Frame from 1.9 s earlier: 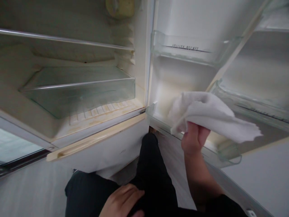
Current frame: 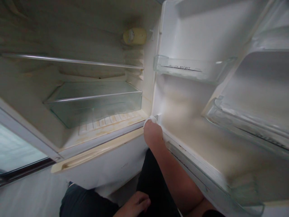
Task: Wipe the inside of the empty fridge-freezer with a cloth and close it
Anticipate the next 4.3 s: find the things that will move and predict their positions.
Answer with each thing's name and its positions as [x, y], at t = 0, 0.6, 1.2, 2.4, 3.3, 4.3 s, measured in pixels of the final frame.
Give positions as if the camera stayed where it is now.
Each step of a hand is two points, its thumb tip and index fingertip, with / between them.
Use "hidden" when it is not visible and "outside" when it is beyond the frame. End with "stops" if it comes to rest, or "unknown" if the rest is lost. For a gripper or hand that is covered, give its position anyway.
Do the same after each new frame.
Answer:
white cloth: [150, 122] [155, 130] [155, 124] hidden [222, 169] [238, 169]
left hand: [152, 200]/[145, 213] [148, 197]/[143, 207] [151, 159]/[151, 164] [158, 137]/[158, 126] [167, 143]/[159, 127] [167, 144]/[159, 127]
right hand: [150, 125]/[148, 127] [159, 136]/[162, 132] [153, 131]/[156, 128] [160, 130]/[159, 131] [229, 172]/[225, 169] [252, 181]/[255, 164]

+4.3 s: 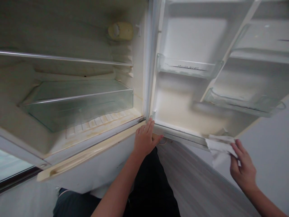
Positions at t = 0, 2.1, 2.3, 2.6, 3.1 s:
white cloth: [220, 149] [191, 140] [186, 125] [166, 120] [155, 126]
right hand: [230, 156]/[232, 142] [186, 140]/[182, 134] [183, 126]/[179, 126] [169, 121]/[167, 121] [153, 121]/[154, 121]

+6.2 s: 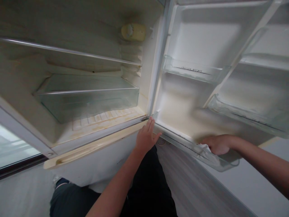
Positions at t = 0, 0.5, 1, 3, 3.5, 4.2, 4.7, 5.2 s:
white cloth: hidden [170, 133] [160, 126] [189, 141] [189, 141] [189, 138] [189, 138] [157, 99]

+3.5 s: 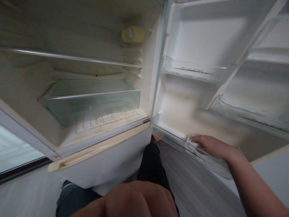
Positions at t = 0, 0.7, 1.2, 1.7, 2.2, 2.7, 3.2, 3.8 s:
white cloth: [193, 145] [193, 142] [192, 141] [158, 102] [157, 94] [157, 89] [180, 97] [183, 96]
right hand: [195, 148]/[194, 149] [196, 146]/[190, 142] [195, 143]/[190, 144] [166, 99]/[167, 95] [151, 98]/[161, 83] [156, 98]/[155, 85] [182, 105]/[181, 97] [180, 105]/[183, 96]

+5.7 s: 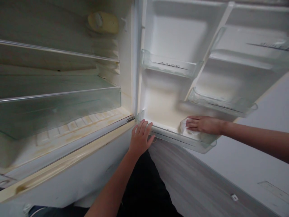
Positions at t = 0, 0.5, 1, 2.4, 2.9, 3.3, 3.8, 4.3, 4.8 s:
white cloth: [186, 127] [171, 108] [151, 96] [204, 85] [196, 92] [207, 101] [225, 105] [200, 103] [246, 108]
right hand: [195, 127]/[188, 130] [178, 117]/[172, 111] [154, 98]/[150, 90] [194, 99]/[199, 79] [189, 100]/[195, 87] [200, 107]/[204, 95] [222, 107]/[221, 101] [200, 104]/[202, 95] [242, 114]/[249, 101]

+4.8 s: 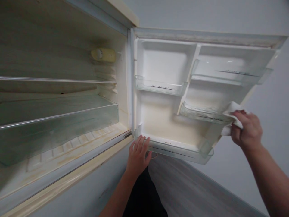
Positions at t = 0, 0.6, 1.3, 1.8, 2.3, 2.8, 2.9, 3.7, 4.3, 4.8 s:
white cloth: [232, 118] [206, 97] [204, 116] [222, 120] [201, 113] [225, 61] [175, 60] [161, 76] [154, 84] [166, 81]
right hand: [230, 124]/[232, 112] [213, 93]/[208, 89] [201, 113]/[198, 117] [220, 116]/[213, 116] [201, 107]/[203, 112] [238, 53]/[233, 46] [177, 56]/[174, 49] unknown

